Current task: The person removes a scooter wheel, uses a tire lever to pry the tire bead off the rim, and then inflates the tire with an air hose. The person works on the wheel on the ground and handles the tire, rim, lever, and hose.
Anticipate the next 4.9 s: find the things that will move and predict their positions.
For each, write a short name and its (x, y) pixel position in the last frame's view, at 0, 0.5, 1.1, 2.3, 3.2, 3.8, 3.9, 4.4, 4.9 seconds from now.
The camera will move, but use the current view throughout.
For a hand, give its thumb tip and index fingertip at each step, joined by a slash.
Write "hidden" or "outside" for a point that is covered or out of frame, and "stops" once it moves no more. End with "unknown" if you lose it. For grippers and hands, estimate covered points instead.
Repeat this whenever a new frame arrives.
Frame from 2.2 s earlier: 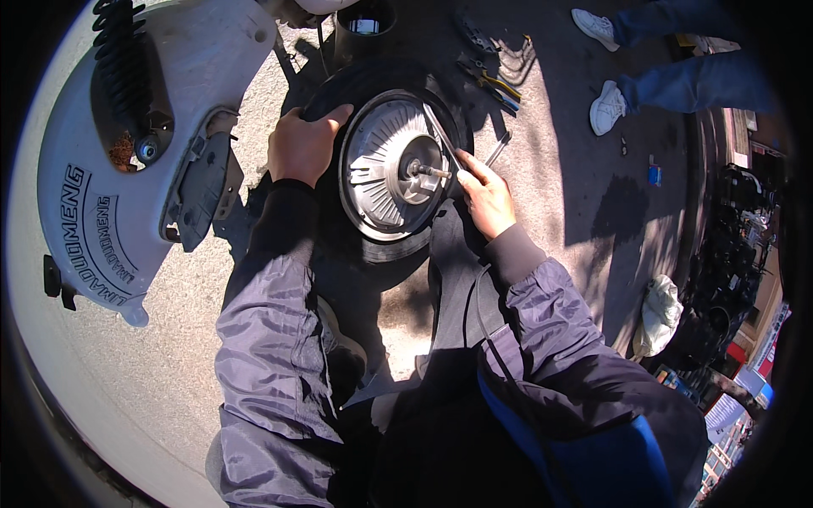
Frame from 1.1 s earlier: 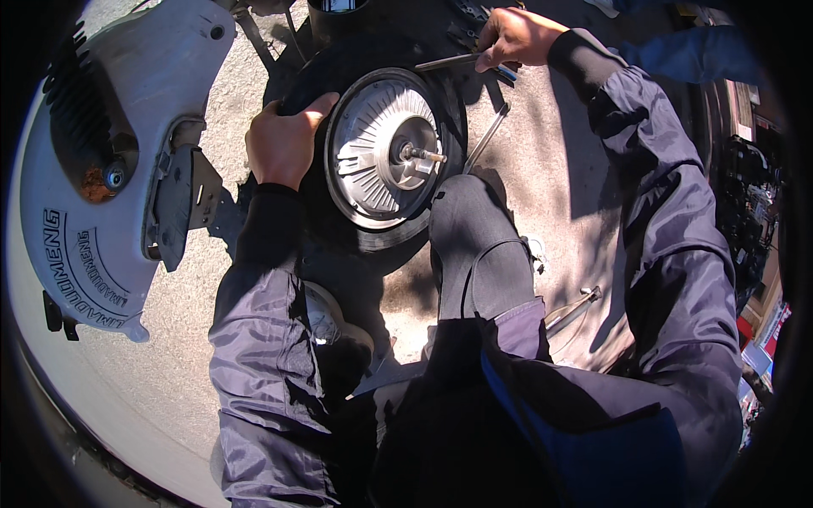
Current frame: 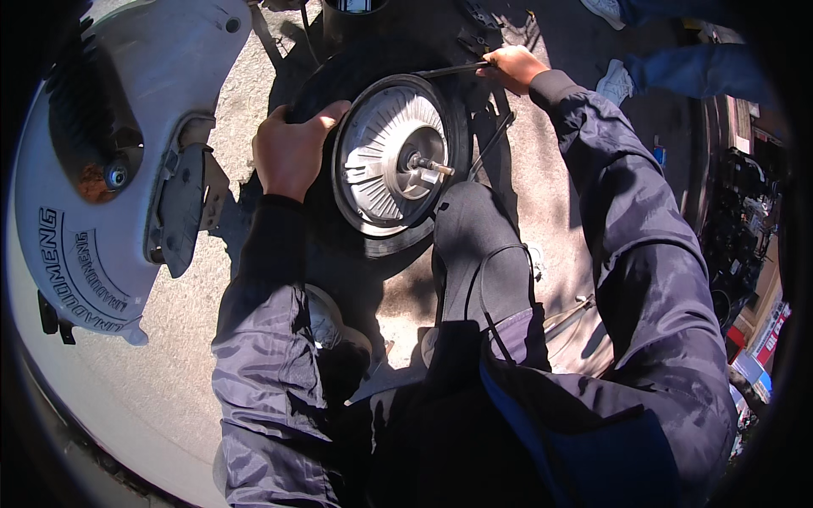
flat steel tire lever: (457, 69) (454, 68) (454, 69) (452, 137) (469, 127) (482, 94) (482, 92) (482, 87) (475, 87)
right hand: (477, 73)/(487, 67) (478, 66)/(490, 66) (476, 75)/(487, 76) (462, 172)/(454, 175) (485, 148)/(480, 140) (509, 104)/(522, 97) (511, 100)/(525, 96) (512, 87)/(533, 85) (505, 76)/(523, 72)

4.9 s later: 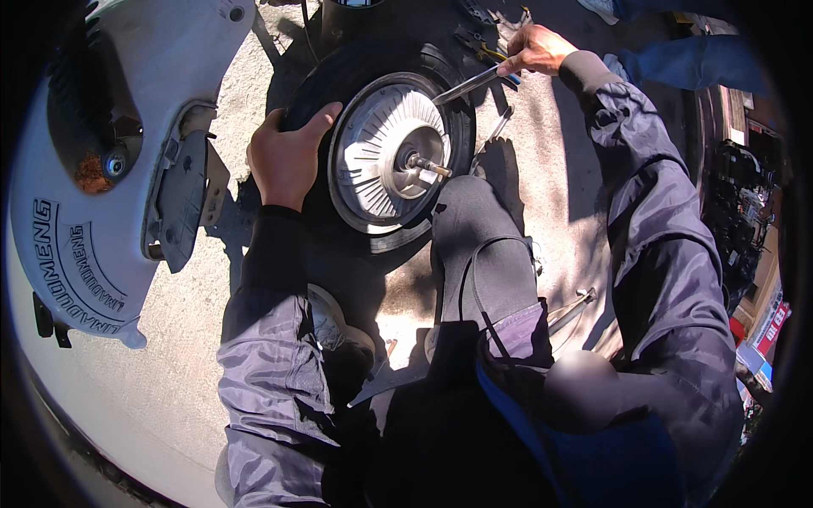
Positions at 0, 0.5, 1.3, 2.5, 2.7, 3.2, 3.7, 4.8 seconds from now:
flat steel tire lever: (471, 84) (511, 58) (464, 51) (464, 47) (462, 47) (460, 50) (455, 49) (449, 132)
left hand: (333, 109)/(293, 117) (334, 105)/(286, 110) (357, 203)/(306, 193) (366, 228)/(340, 208) (338, 191)/(309, 179) (321, 136)/(288, 139) (326, 121)/(280, 123) (356, 77)/(317, 85)
right hand: (501, 72)/(519, 68) (527, 104)/(519, 112) (431, 80)/(461, 64) (430, 79)/(467, 58) (429, 77)/(465, 58) (427, 80)/(458, 60) (424, 81)/(461, 61) (460, 169)/(447, 152)

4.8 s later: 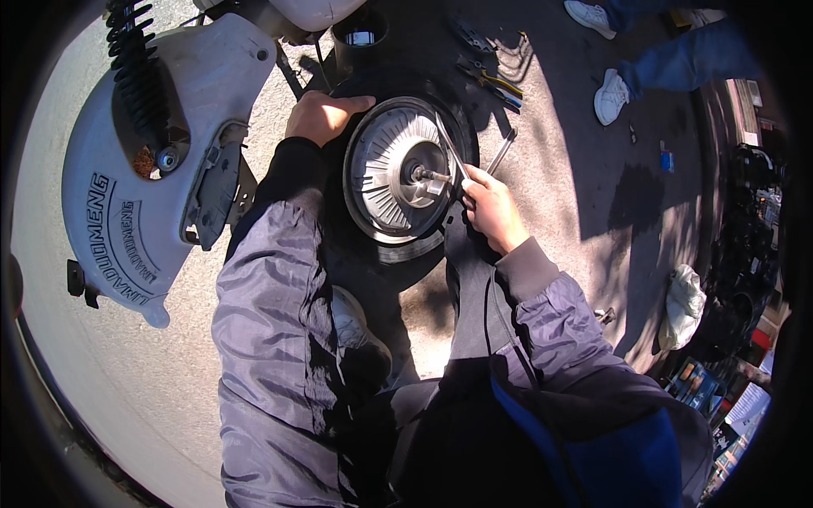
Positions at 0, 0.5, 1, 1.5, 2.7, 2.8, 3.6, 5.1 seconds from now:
flat steel tire lever: (453, 150) (447, 151) (470, 123) (475, 108) (464, 117) (465, 118) (478, 103) (490, 136)
left hand: (369, 103)/(337, 112) (368, 102)/(333, 108) (368, 102)/(336, 106) (368, 109)/(336, 107) (362, 119)/(324, 120) (363, 118)/(325, 120) (364, 112)/(324, 110) (318, 180)/(300, 180)
right hand: (465, 183)/(454, 169) (453, 184)/(447, 169) (492, 135)/(491, 141) (498, 110)/(504, 112) (471, 97)/(489, 113) (473, 103)/(483, 109) (458, 127)/(468, 128) (476, 149)/(481, 154)

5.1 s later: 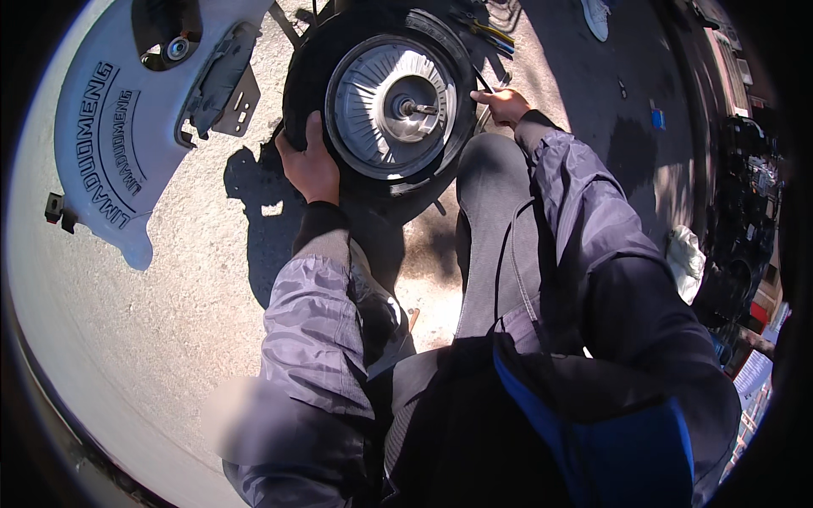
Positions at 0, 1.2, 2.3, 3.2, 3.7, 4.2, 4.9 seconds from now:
flat steel tire lever: (483, 81) (451, 77) (429, 81) (429, 79) (446, 49) (445, 22) (440, 39)
left hand: (314, 114)/(294, 121) (339, 55)/(308, 71) (342, 55)/(309, 75) (344, 53)/(306, 78) (345, 51)/(307, 73) (344, 50)/(309, 74) (341, 55)/(319, 75)
right hand: (470, 93)/(475, 99) (467, 110)/(461, 119) (440, 110)/(437, 121) (437, 109)/(433, 115) (468, 58)/(464, 53) (467, 8)/(479, 7) (440, 13)/(460, 19)

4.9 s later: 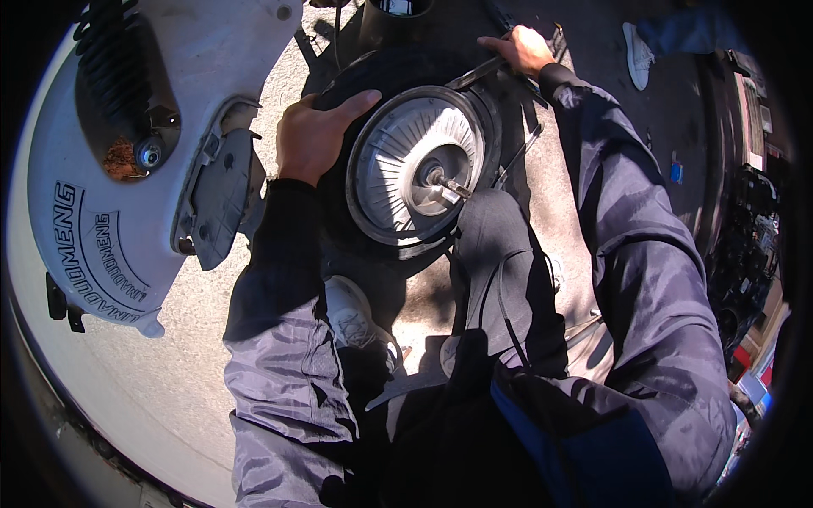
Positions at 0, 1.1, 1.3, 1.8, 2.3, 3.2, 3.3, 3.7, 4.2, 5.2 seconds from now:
flat steel tire lever: (478, 72) (476, 163) (498, 154) (531, 192) hidden hidden hidden hidden hidden hidden
left hand: (371, 100)/(341, 110) (372, 91)/(327, 107) (371, 93)/(327, 110) (370, 95)/(336, 107) (353, 107)/(327, 110) (346, 111)/(321, 114) (346, 108)/(318, 112) (346, 111)/(324, 111) (333, 121)/(315, 121) (353, 108)/(308, 103)
right hand: (484, 44)/(503, 52) (479, 193)/(467, 200) (503, 183)/(492, 191) (519, 142)/(519, 132) (495, 119)/(479, 118) (498, 125)/(478, 115) (496, 122)/(488, 118) (497, 122)/(495, 116) (479, 114)/(485, 112) (459, 102)/(497, 71)

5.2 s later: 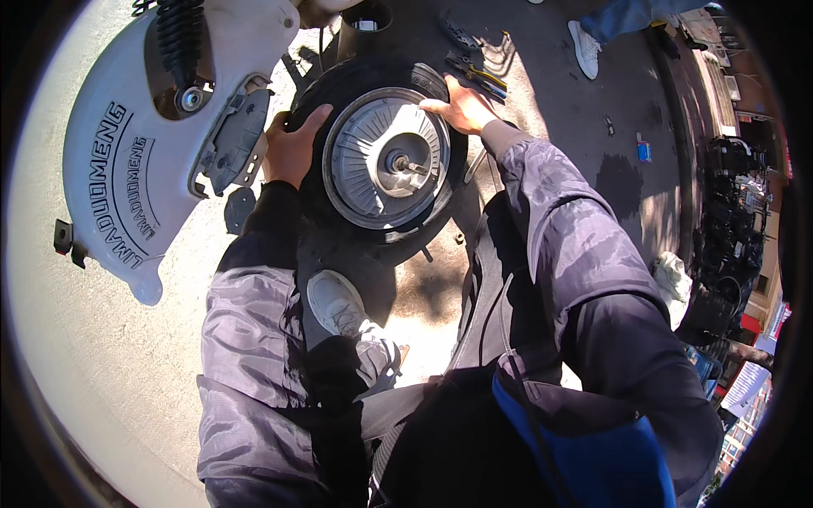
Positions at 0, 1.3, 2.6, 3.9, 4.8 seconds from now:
scooter wheel with black tire and silver hub: (382, 152) (374, 150) (368, 149) (376, 158) (347, 162)
left hand: (329, 113)/(292, 117) (312, 157)/(281, 144) (292, 188)/(303, 185) (321, 179)/(308, 163) unknown
right hand: (419, 106)/(450, 77) (444, 142)/(468, 116) (441, 113)/(451, 98) (437, 150)/(459, 159) (495, 157)/(477, 128)

